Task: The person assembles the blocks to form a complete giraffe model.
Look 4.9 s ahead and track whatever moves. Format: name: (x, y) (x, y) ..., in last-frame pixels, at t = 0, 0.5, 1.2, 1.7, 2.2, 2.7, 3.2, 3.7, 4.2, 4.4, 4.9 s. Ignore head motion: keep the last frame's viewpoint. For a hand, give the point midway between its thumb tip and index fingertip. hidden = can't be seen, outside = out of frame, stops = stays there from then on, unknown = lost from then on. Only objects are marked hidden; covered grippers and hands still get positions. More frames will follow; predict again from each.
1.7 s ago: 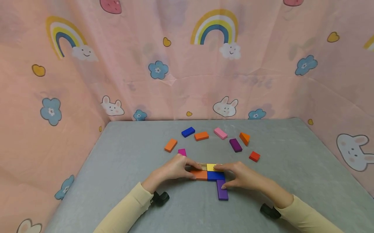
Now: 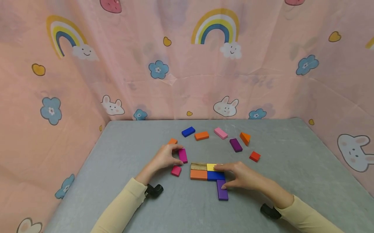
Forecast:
magenta rectangular block: (183, 155) (186, 156) (193, 178) (193, 188) stops
left hand: (189, 155) (191, 156) (198, 176) (199, 187) (198, 188) (194, 186) (195, 187) (195, 187) (196, 186) (193, 182) (182, 169)

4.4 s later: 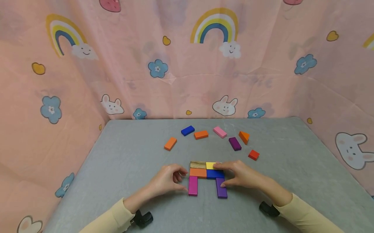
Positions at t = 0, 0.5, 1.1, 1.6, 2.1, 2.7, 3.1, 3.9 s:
small pink square block: (176, 168) (176, 168) (176, 169) (176, 169) (181, 180) (190, 194) (192, 199) (191, 201)
left hand: (192, 181) (181, 168) (181, 168) (181, 169) (186, 179) (194, 193) (197, 198) (192, 199)

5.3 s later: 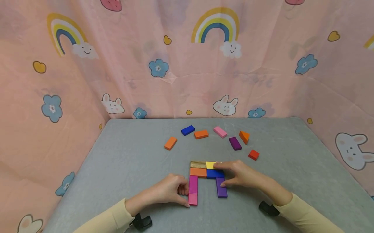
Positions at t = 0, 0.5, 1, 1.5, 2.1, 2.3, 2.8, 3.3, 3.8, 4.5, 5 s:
lime green square block: hidden hidden hidden hidden hidden hidden (249, 181) (249, 178) (244, 176) (242, 176) (241, 178)
left hand: (193, 199) (194, 199) (196, 177) (204, 174) stops

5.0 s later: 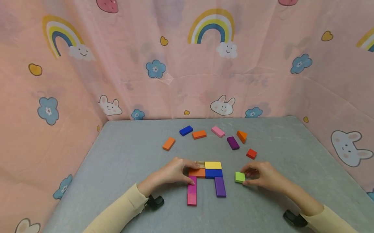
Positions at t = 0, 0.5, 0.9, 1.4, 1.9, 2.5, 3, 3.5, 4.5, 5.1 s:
lime green square block: (240, 177) (230, 190) (225, 197) (226, 201) (227, 203) (225, 202) stops
right hand: (246, 178) (237, 189) (232, 196) (233, 200) (236, 202) (234, 201) (234, 202) (233, 202) (237, 148) (240, 144)

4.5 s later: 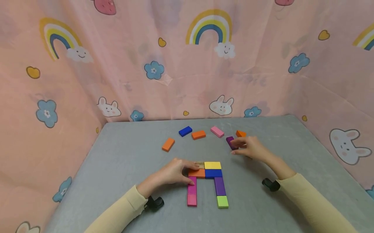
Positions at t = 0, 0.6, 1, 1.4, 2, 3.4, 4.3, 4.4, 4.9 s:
dark plum rectangular block: (231, 143) (232, 143) (230, 144) (230, 144) (230, 143) (226, 166) stops
right hand: (236, 148) (240, 144) (238, 147) (236, 143) (235, 143) (231, 166) (231, 168) (231, 168) (232, 158)

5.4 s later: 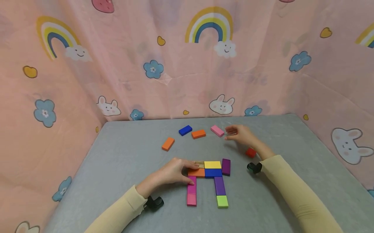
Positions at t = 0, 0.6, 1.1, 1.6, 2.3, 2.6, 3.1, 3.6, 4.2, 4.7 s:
light pink rectangular block: (217, 131) (217, 131) (217, 132) (217, 132) (220, 134) (224, 139) (228, 145) (228, 151) stops
right hand: (230, 133) (227, 134) (224, 130) (223, 130) (225, 133) (229, 138) (232, 145) (233, 151) stops

